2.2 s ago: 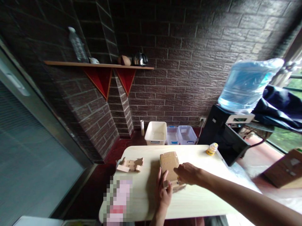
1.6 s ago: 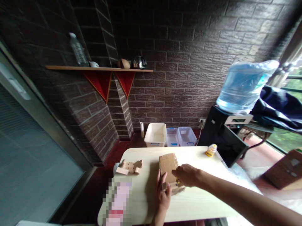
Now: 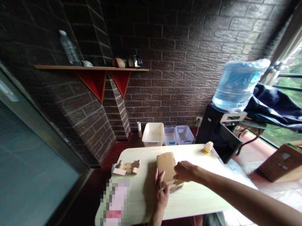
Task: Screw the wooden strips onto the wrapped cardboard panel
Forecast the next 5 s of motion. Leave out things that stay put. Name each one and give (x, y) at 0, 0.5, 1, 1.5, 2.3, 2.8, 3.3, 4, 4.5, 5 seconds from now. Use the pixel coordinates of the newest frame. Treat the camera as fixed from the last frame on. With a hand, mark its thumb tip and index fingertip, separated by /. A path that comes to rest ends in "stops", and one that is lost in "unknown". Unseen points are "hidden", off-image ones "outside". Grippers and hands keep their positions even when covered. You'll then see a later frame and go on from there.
yellow and black screwdriver: (175, 179) (176, 179) (176, 180) (175, 180) (175, 180) (176, 180) (176, 180) (180, 175) (179, 174) (178, 175)
right hand: (176, 178)/(179, 175) (177, 179)/(175, 175) (177, 183)/(174, 175) (176, 180)/(175, 175) (173, 175)/(173, 175) (179, 176)/(173, 175) (180, 180)/(173, 172) (183, 176)/(177, 171) (186, 186)/(185, 176) (177, 187)/(178, 175)

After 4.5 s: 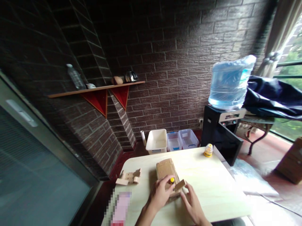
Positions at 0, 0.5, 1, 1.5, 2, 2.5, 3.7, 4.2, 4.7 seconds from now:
yellow and black screwdriver: (172, 181) (170, 182) (170, 178) (173, 181) hidden hidden (173, 183) (172, 187) (172, 187)
left hand: (174, 186)/(176, 179) (172, 186)/(175, 183) (174, 180)/(176, 182) (173, 169)/(174, 179) (178, 169)/(178, 182) (170, 166)/(173, 183) (170, 166)/(175, 170) (165, 201)/(162, 191) (164, 197)/(162, 190)
right hand: (184, 193)/(184, 182) (175, 195)/(176, 183) (175, 195)/(175, 182) (176, 196)/(175, 183) (175, 195)/(176, 181) (175, 196)/(174, 185) (173, 186)/(169, 178) (174, 184)/(171, 184) (171, 187)/(172, 182)

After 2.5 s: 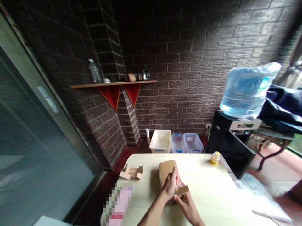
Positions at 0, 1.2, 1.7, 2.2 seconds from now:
left hand: (175, 167)/(177, 184) (175, 167)/(180, 172) (166, 201)/(164, 190) (165, 197)/(164, 190)
right hand: (177, 198)/(176, 187) (177, 188)/(173, 178) (177, 186)/(174, 185) (174, 189)/(175, 183)

